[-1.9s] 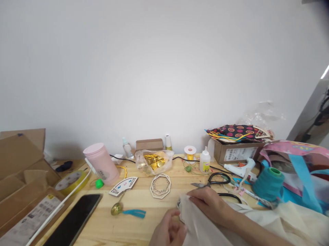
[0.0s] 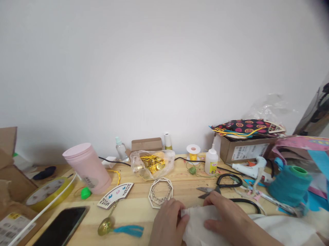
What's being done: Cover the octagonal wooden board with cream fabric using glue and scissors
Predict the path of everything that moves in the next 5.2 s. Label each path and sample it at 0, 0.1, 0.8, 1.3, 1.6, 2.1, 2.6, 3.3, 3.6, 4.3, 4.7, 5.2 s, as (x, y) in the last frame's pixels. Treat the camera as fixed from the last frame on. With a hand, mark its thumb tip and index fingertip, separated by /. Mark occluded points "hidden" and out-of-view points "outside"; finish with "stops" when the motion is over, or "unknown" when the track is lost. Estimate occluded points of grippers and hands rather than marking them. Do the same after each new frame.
cream fabric: (257, 230) (258, 229) (292, 244) outside outside outside outside (267, 223) (248, 225) (274, 226) (277, 228) (284, 235)
octagonal wooden board: hidden hidden hidden hidden hidden hidden (196, 182) (211, 174) (243, 165) (210, 214) (213, 220) (214, 214)
left hand: (184, 216)/(186, 216) (187, 219)/(189, 219) (197, 241)/(192, 220) (187, 243)/(187, 216) unknown
right hand: (210, 222)/(206, 208) (210, 224)/(206, 209) outside/(207, 218) outside/(206, 217) (212, 244)/(205, 214) (270, 241)/(257, 227) (246, 196)/(230, 181) (222, 169)/(214, 167) (253, 161)/(242, 156) (214, 195)/(218, 201) (210, 203)/(215, 203) (214, 194)/(217, 196)

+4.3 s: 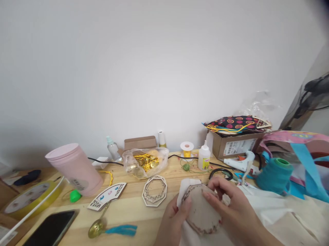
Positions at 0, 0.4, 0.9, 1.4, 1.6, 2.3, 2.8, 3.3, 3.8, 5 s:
cream fabric: (260, 215) (262, 217) (268, 222) (265, 220) stops
octagonal wooden board: (202, 208) (205, 214) (206, 208) (206, 213) (203, 208) (202, 208) (204, 204) (203, 199) (204, 198) (201, 216)
left hand: (191, 196)/(197, 186) (192, 197)/(194, 184) (211, 241)/(206, 194) (202, 212)/(204, 190) (196, 204)/(201, 190) (194, 198)/(196, 185) (209, 236)/(206, 194) (207, 224)/(204, 192) (195, 199)/(202, 188) (199, 210)/(195, 192)
right hand: (206, 190)/(210, 195) (202, 198)/(207, 197) (206, 189)/(209, 191) (205, 201)/(209, 193) (206, 189)/(209, 190) (206, 189)/(209, 188) (208, 182)/(210, 179) (208, 184)/(206, 173) (208, 186)/(205, 173) (204, 201)/(199, 182)

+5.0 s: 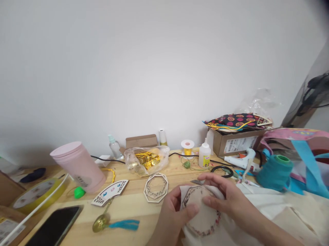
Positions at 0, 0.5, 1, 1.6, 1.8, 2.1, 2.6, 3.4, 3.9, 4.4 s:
cream fabric: (262, 213) (261, 213) (263, 213) (264, 213) (265, 214) (264, 215) (268, 219) (258, 221) stops
octagonal wooden board: (201, 211) (201, 212) (198, 208) (200, 210) (200, 211) (199, 212) (194, 209) (190, 207) stops
black scissors: (214, 177) (214, 177) (214, 177) (214, 177) (214, 177) (214, 177) (214, 177) (214, 178) (215, 177) (221, 174)
left hand: (199, 205)/(195, 188) (198, 203)/(200, 193) (197, 197)/(202, 190) (198, 200)/(200, 188) (199, 200)/(200, 188) (198, 200)/(201, 188) (194, 196)/(193, 184) (190, 194)/(188, 185) (188, 193)/(188, 183) (190, 196)/(190, 184)
right hand: (204, 197)/(199, 179) (203, 198)/(198, 180) (206, 184)/(203, 176) (207, 183)/(205, 175) (207, 183)/(206, 175) (207, 181)/(205, 174) (207, 182)/(202, 175) (225, 175)/(215, 168) (227, 176)/(214, 174) (235, 169)/(219, 164)

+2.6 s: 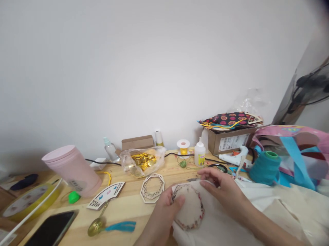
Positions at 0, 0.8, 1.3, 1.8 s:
cream fabric: (257, 212) (249, 214) stops
black scissors: (208, 176) (209, 176) (209, 175) (215, 171)
right hand: (201, 180)/(197, 174) (219, 173)/(210, 167) (221, 174)/(209, 172) (228, 167)/(213, 162)

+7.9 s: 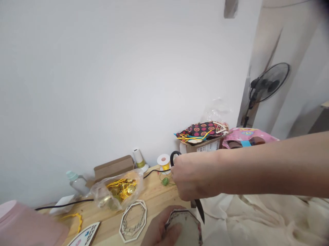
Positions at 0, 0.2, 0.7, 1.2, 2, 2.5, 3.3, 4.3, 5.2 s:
cream fabric: (252, 220) (254, 219) (257, 220) (242, 224) (231, 216) (236, 213) (239, 215) (240, 217) (243, 221)
octagonal wooden board: (184, 230) (182, 226) (185, 228) (169, 227) (176, 229) (175, 228) (171, 226) (171, 228) (172, 230)
black scissors: (192, 195) (197, 197) (202, 195) (209, 202) (204, 185) (189, 188) (186, 192) stops
left hand: (181, 223)/(186, 212) (179, 219)/(183, 205) (180, 220)/(184, 206) (166, 213)/(166, 205) (175, 220)/(178, 209) (174, 218)/(177, 210) (169, 215)/(173, 207) (169, 218)/(173, 208) (169, 220)/(169, 203)
right hand: (197, 185)/(203, 190) (201, 185)/(202, 190) (209, 184)/(207, 190) (204, 221)/(206, 212) (208, 196)/(199, 185) (193, 180)/(191, 184) (196, 191)/(189, 188) (192, 185)/(187, 186) (200, 194)/(189, 190)

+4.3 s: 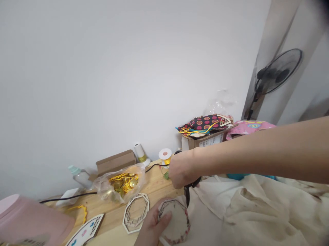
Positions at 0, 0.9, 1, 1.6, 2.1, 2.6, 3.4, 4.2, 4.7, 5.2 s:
cream fabric: (244, 212) (248, 216) (247, 216) (247, 216) (246, 215) (248, 218) (246, 219) (246, 218) (243, 215) (241, 215)
octagonal wooden board: (173, 221) (174, 224) (173, 224) (173, 223) (173, 222) (171, 222) (170, 220) (170, 220) stops
black scissors: (187, 184) (187, 186) (188, 187) (188, 188) (188, 189) (187, 189) (188, 194) (188, 193) (188, 188) (192, 189)
left hand: (171, 212)/(175, 202) (171, 214)/(171, 197) (171, 213)/(171, 195) (170, 213)/(171, 196) (169, 212)/(170, 195) (169, 211)/(169, 194) (167, 210)/(164, 190) (166, 210)/(167, 195) (165, 206)/(163, 188) (166, 207)/(165, 190)
right hand: (195, 180)/(189, 182) (202, 188)/(191, 185) (201, 188)/(191, 185) (193, 193)/(188, 185) (191, 188)/(188, 183) (205, 194)/(194, 186) (203, 201)/(192, 190) (201, 195)/(192, 189) (204, 195)/(195, 186) (208, 198)/(199, 188)

